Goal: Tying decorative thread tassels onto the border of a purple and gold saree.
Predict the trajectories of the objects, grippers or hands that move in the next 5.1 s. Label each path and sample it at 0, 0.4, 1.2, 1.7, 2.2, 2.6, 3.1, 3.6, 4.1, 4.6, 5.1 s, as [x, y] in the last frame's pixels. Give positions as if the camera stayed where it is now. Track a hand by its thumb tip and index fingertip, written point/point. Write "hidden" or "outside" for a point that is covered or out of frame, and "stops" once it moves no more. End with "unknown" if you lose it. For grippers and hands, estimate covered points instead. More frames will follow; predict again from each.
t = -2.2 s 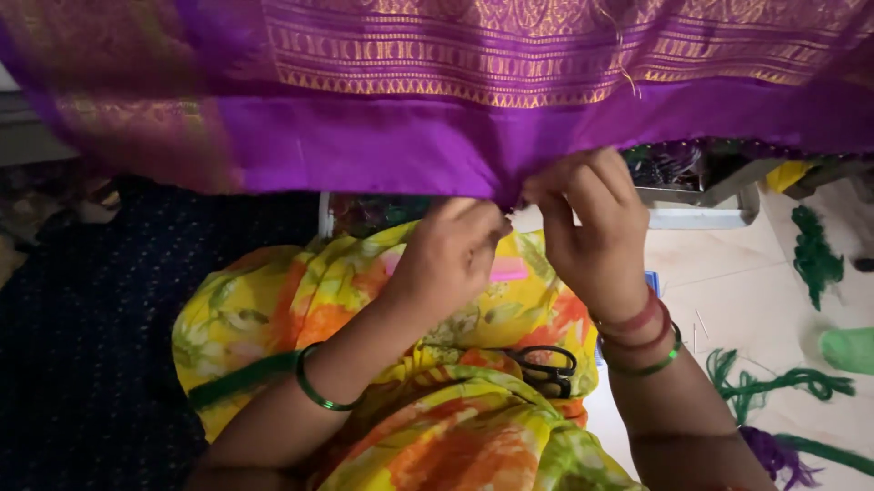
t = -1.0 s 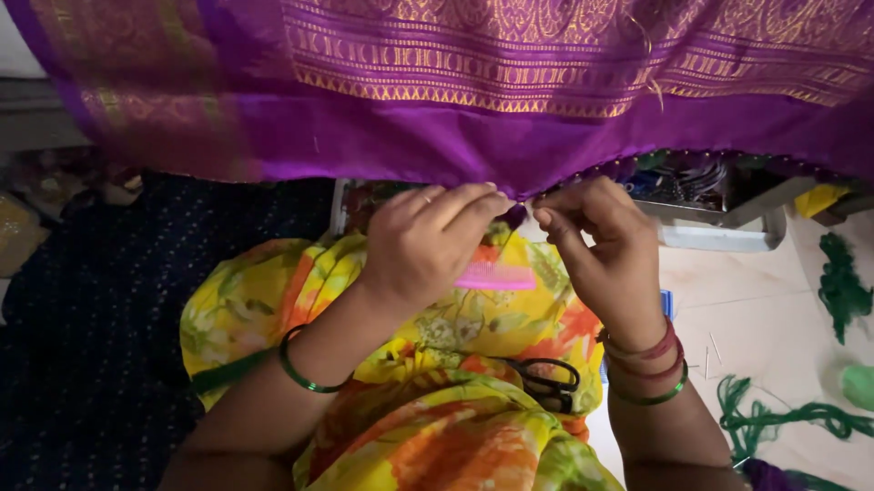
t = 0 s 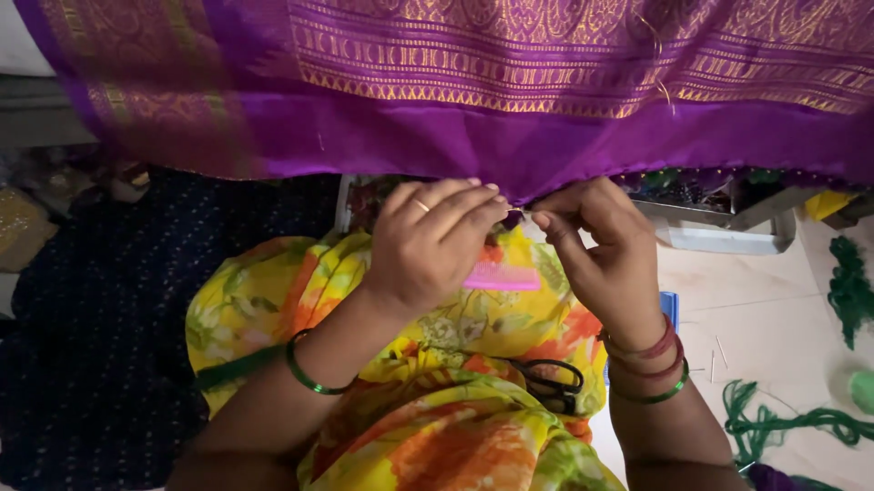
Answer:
purple and gold saree: [478, 89] [464, 90] [458, 89] [430, 88] [444, 87] [467, 87] [453, 102] [437, 87] [462, 133] [459, 109] [429, 88]
black-handled scissors: [538, 379] [538, 379] [538, 379] [538, 379] [538, 379] [538, 379] [538, 379] [538, 379] [510, 370] [523, 368] [615, 320]
short purple thread tuft: [511, 218] [501, 210] hidden hidden hidden hidden [511, 238] [495, 199] [494, 183] [492, 168] hidden
left hand: [490, 225]/[501, 198] [497, 190]/[483, 192] [522, 225]/[517, 214] [493, 227]/[490, 221] [524, 232]/[516, 224] [528, 236]/[521, 231] [491, 206]/[486, 206] [496, 222]/[489, 221] [489, 155]/[479, 160] [482, 168]/[471, 170] [481, 161]/[470, 163]
right hand: [539, 218]/[543, 216] [555, 215]/[530, 198] [553, 219]/[548, 210] [516, 221]/[502, 209] [547, 224]/[543, 212] [539, 244]/[551, 224] [556, 227]/[568, 233] [525, 302]/[514, 295] [573, 442]/[560, 411] [559, 410]/[555, 371] [635, 394]/[632, 378]

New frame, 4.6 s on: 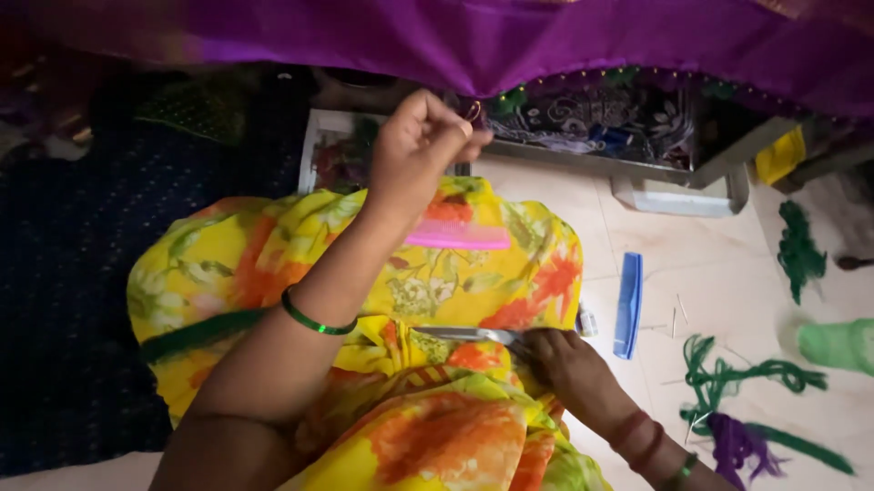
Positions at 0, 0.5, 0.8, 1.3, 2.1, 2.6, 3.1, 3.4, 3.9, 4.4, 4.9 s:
purple and gold saree: [444, 34] [410, 1] outside outside outside outside outside stops
black-handled scissors: [500, 337] [592, 287] [571, 251] [598, 227] [592, 152] [590, 166] [536, 290] [496, 339] stops
short purple thread tuft: [472, 123] hidden hidden hidden [465, 127] [468, 133] [419, 173] [442, 184] [420, 173] [420, 168] hidden
left hand: [463, 123]/[451, 125] [462, 113]/[450, 116] [457, 121]/[448, 127] [466, 83]/[462, 70] [473, 128]/[488, 132] [475, 132]/[486, 139] [415, 175]/[424, 178] [441, 190]/[452, 193] [412, 175]/[425, 175] [421, 183]/[404, 175] [409, 173]/[358, 119]
right hand: [535, 377]/[532, 339] [609, 357]/[606, 342] [593, 312]/[594, 301] [605, 296]/[621, 285] [606, 223]/[641, 176] [589, 232]/[615, 185] [563, 331]/[566, 301] [503, 262]/[486, 248] [415, 206]/[410, 205] [426, 198]/[430, 193] [466, 189]/[469, 188]

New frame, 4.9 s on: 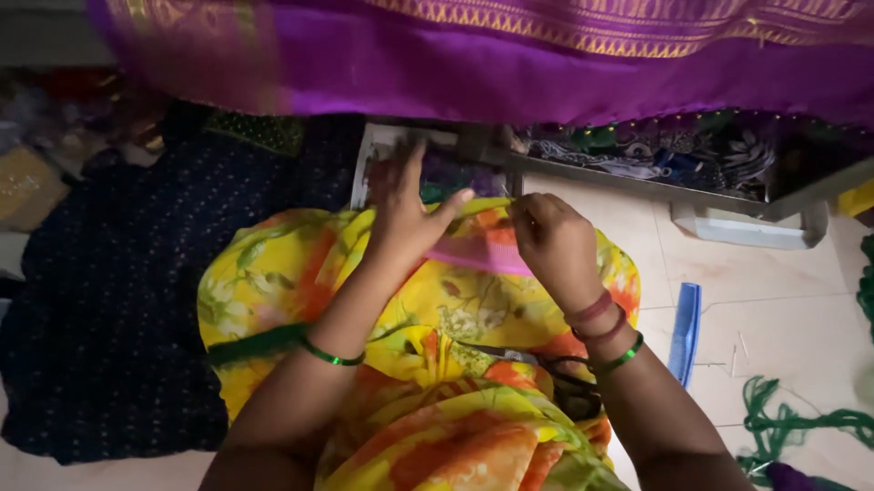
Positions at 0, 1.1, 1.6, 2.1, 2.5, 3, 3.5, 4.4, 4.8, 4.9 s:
purple and gold saree: [512, 44] [543, 63] [553, 96] stops
long purple thread bundle with needle: hidden hidden hidden hidden hidden hidden hidden [760, 462] [764, 477] outside
left hand: [459, 191]/[414, 139] [560, 145]/[571, 148] [484, 210]/[492, 200] [422, 196]/[427, 189] [325, 272]/[322, 268] [364, 307]/[362, 306] [408, 285]/[400, 283] [450, 286]/[444, 283] stops
right hand: [517, 210]/[520, 209] [668, 408]/[671, 411] [661, 406]/[675, 420] [648, 334]/[651, 338] [596, 241]/[594, 245] [508, 288]/[502, 259] [658, 292]/[669, 281] [668, 457]/[665, 456] [751, 484]/[753, 488] outside

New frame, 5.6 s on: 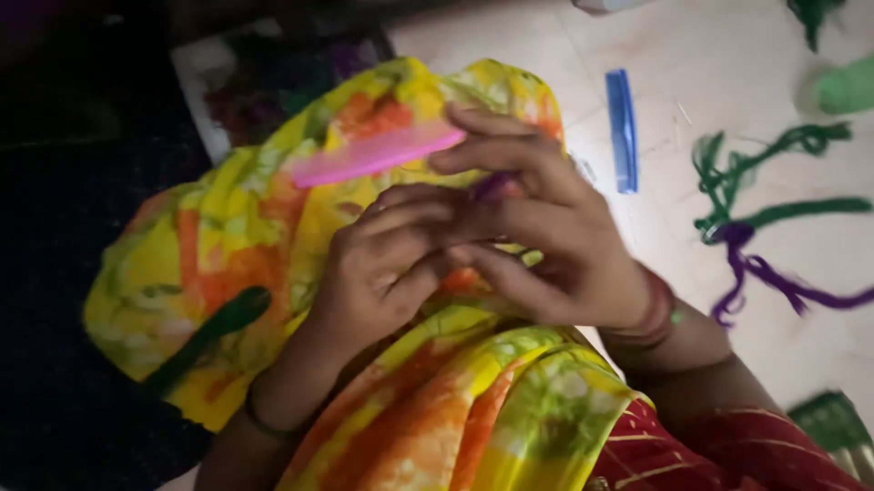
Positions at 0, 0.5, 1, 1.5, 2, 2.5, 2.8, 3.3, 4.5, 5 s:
pink comb: [378, 154] [378, 154] [353, 165] [670, 58] [575, 105] [554, 88] [533, 101] [534, 103] [392, 270] [392, 270]
long purple thread bundle with needle: [492, 187] [176, 256] outside [276, 212] [499, 155] [442, 162] [433, 168] [434, 163] [430, 149] [468, 22]
left hand: [448, 259]/[465, 223] outside outside [504, 67]/[509, 19] [387, 189]/[405, 190] [292, 208]/[306, 209] [292, 210]/[304, 212] [294, 212]/[306, 215] [341, 149]/[347, 143] [444, 131]/[436, 134]
right hand: [457, 253]/[449, 236] [410, 232]/[405, 238] [371, 188]/[357, 153] [641, 116]/[659, 103] [601, 157]/[610, 141] [552, 157]/[563, 135] [556, 164]/[558, 143] [553, 150]/[576, 136] [534, 199]/[516, 170] outside

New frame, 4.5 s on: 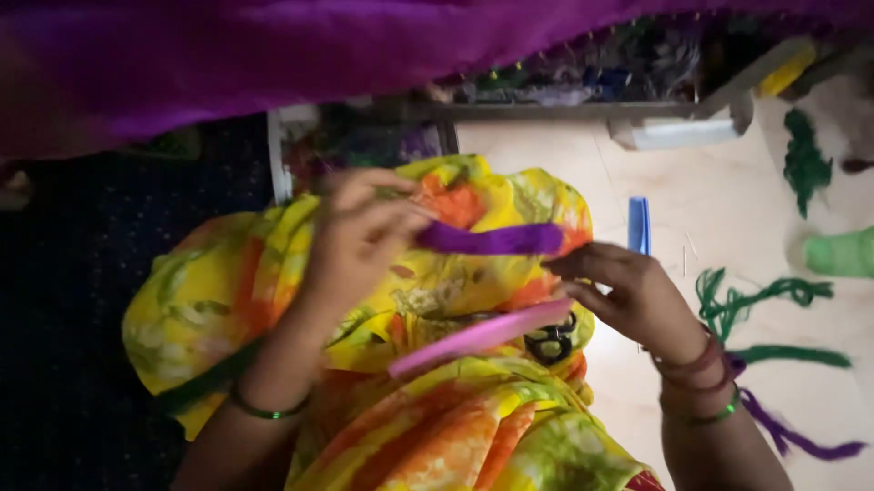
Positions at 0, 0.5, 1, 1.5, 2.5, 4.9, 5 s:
purple and gold saree: [341, 44] [341, 44] [341, 44] [344, 28] [293, 21] [317, 42] [314, 31]
long purple thread bundle with needle: [489, 239] [574, 182] [660, 194] hidden hidden [497, 230] [481, 241]
left hand: [415, 221]/[422, 218] [515, 234]/[506, 234] [435, 174]/[415, 131] [443, 198]/[444, 177] [426, 189]/[446, 203] [441, 172]/[444, 148] [438, 174]/[444, 154]
right hand: [562, 297]/[551, 270] [586, 118]/[573, 131] [787, 149]/[780, 135] [495, 192]/[484, 200] [466, 216]/[487, 207] [571, 352]/[560, 366] [544, 339]/[533, 356]

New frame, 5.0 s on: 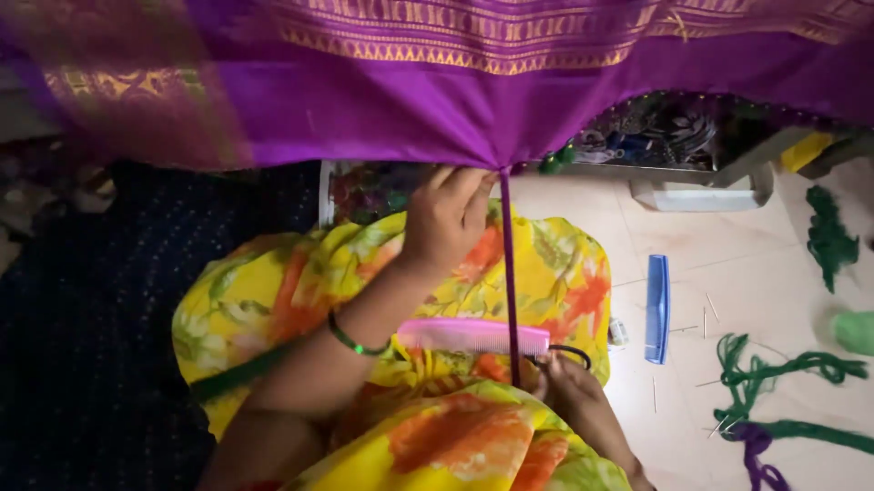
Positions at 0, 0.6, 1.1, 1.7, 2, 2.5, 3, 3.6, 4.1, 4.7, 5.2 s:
purple and gold saree: [437, 61] [451, 64] [456, 82] [461, 99] [483, 67] [466, 65] [459, 61] [467, 60] [442, 55] stops
pink comb: [472, 337] [472, 337] [472, 337] [526, 258] [588, 216] [564, 197] [441, 310] stops
long purple thread bundle with needle: [509, 266] [480, 253] [475, 211] [467, 200] [486, 196] [480, 187] [487, 199] [478, 203] [466, 209] [477, 212] [448, 217]
thin gold thread: [679, 25] [679, 25] [679, 25] [679, 25] [679, 25] [679, 25] [679, 25] [679, 25] [633, 38] [517, 116] hidden
left hand: [496, 184]/[503, 169] [479, 183]/[485, 195] [485, 149]/[487, 151] [492, 149]/[502, 159] [499, 154]/[502, 155] [490, 153]/[494, 166] [493, 193]/[498, 201] [496, 183]/[493, 205] [482, 177]/[491, 179] [496, 179]/[505, 189] [456, 148]/[463, 159]
right hand: [562, 363]/[550, 379] [488, 148]/[480, 129] [494, 202]/[506, 187] [541, 265]/[513, 253] [553, 217]/[536, 200] [552, 196]/[533, 179] [522, 224]/[522, 204] [501, 192]/[481, 200] [645, 72]/[649, 55] [497, 242]/[500, 237] [866, 256]/[835, 256]

